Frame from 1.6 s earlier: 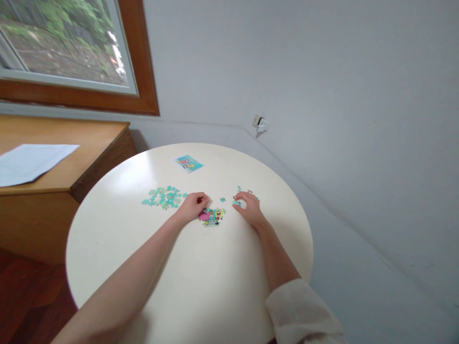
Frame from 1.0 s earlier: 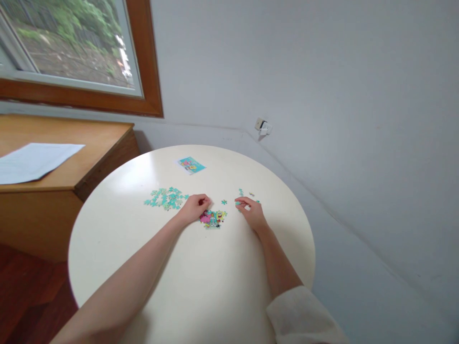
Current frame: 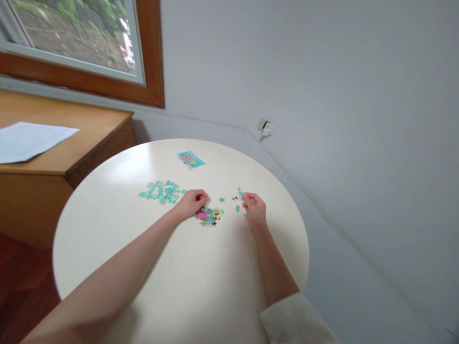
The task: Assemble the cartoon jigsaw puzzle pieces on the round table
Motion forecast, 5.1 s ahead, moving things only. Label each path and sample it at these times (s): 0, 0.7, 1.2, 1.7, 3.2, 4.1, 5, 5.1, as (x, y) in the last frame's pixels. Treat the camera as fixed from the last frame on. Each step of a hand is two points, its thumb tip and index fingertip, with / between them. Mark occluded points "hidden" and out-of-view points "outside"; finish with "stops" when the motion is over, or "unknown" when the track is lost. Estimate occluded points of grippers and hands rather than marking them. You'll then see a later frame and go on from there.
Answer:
right hand: (243, 195)/(244, 196) (237, 196)/(237, 195) (239, 196)/(239, 193) (239, 196)/(238, 196) (250, 199)/(247, 197) (238, 195)/(241, 194) (229, 193)/(227, 190) (227, 192)/(225, 191)

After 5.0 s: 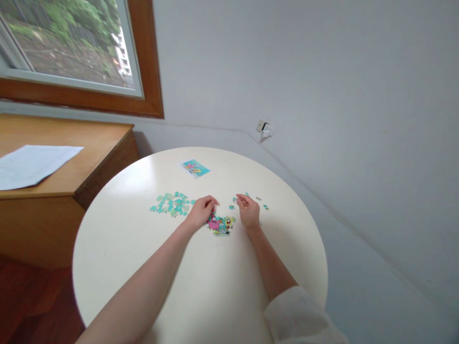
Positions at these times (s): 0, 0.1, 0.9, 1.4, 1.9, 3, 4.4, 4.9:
right hand: (238, 199)/(235, 197) (236, 199)/(234, 197) (221, 210)/(218, 210) (219, 211)/(217, 212) (219, 212)/(217, 212) (219, 212)/(217, 213) (230, 199)/(229, 200) (239, 202)/(239, 203)

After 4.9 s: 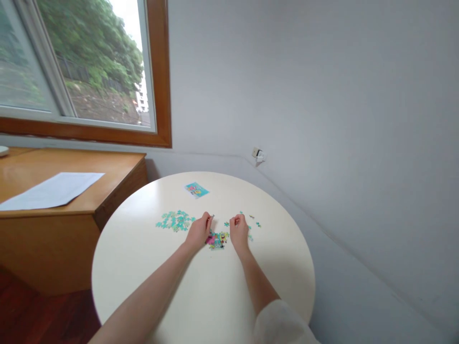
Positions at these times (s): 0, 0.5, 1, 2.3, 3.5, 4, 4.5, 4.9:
partly assembled cartoon puzzle section: (217, 240) (213, 239) (214, 256) (215, 264) stops
small turquoise puzzle piece: (212, 217) hidden hidden (195, 254) (195, 255) (196, 254) (196, 254) (213, 233)
small turquoise puzzle piece: (250, 238) (250, 238) (250, 238) (250, 238) (250, 238) (249, 248) (248, 248) (227, 225)
left hand: (211, 218)/(211, 222) (204, 236)/(206, 238) (204, 254)/(205, 258) (200, 252)/(194, 256) (200, 254)/(197, 250) (200, 257)/(197, 253) (199, 257)/(197, 254) (216, 235)/(213, 230)
right hand: (233, 219)/(233, 220) (223, 240)/(222, 229) (219, 269)/(220, 251) (240, 258)/(238, 245) (252, 247)/(249, 241) (251, 248)/(248, 247) (250, 250)/(244, 248) (226, 225)/(226, 221)

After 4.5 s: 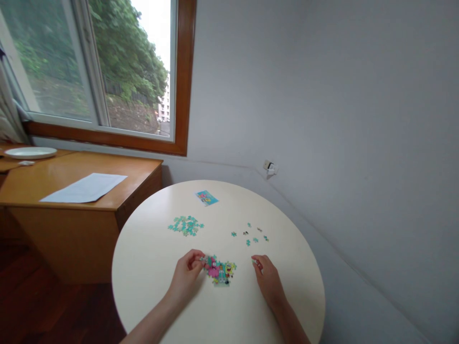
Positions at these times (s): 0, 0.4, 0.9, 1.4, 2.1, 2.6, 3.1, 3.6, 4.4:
small turquoise puzzle piece: (204, 259) (221, 240) stops
small turquoise puzzle piece: (254, 261) (235, 234) (228, 232) (226, 232) stops
left hand: (206, 262)/(204, 259) (223, 242)/(221, 238) (219, 245)/(223, 239) (224, 245)/(223, 240) (224, 246)/(223, 241) (224, 246)/(223, 241) (223, 247)/(224, 242) (223, 247)/(224, 241) (226, 244)/(223, 242)
right hand: (256, 263)/(251, 260) (234, 234)/(233, 231) (231, 233)/(233, 236) (226, 235)/(229, 239) (226, 235)/(229, 239) (225, 237)/(229, 238) (225, 237)/(229, 239) (225, 237)/(228, 239) (223, 239)/(224, 234)

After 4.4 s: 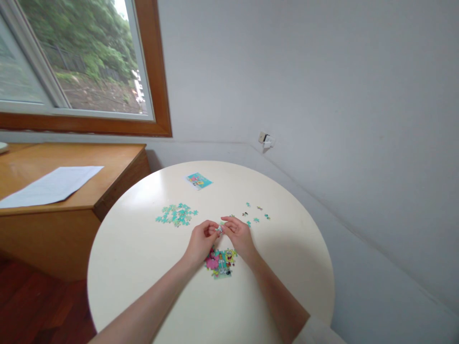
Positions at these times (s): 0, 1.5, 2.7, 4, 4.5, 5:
right hand: (220, 226)/(221, 220) (219, 227)/(219, 222) (219, 228)/(220, 230) stops

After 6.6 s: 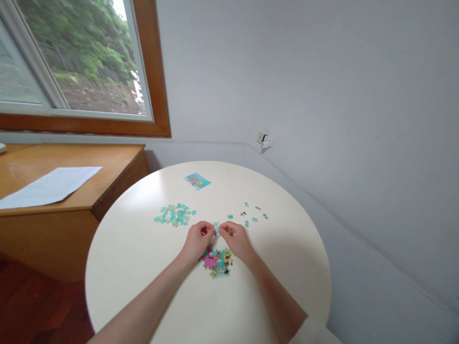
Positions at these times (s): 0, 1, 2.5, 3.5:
left hand: (214, 229)/(214, 232) (207, 228)/(209, 230) (204, 230)/(195, 233) (206, 222)/(195, 229)
right hand: (220, 229)/(219, 234) (236, 216)/(239, 220) (260, 206)/(255, 223) (291, 207)/(282, 223)

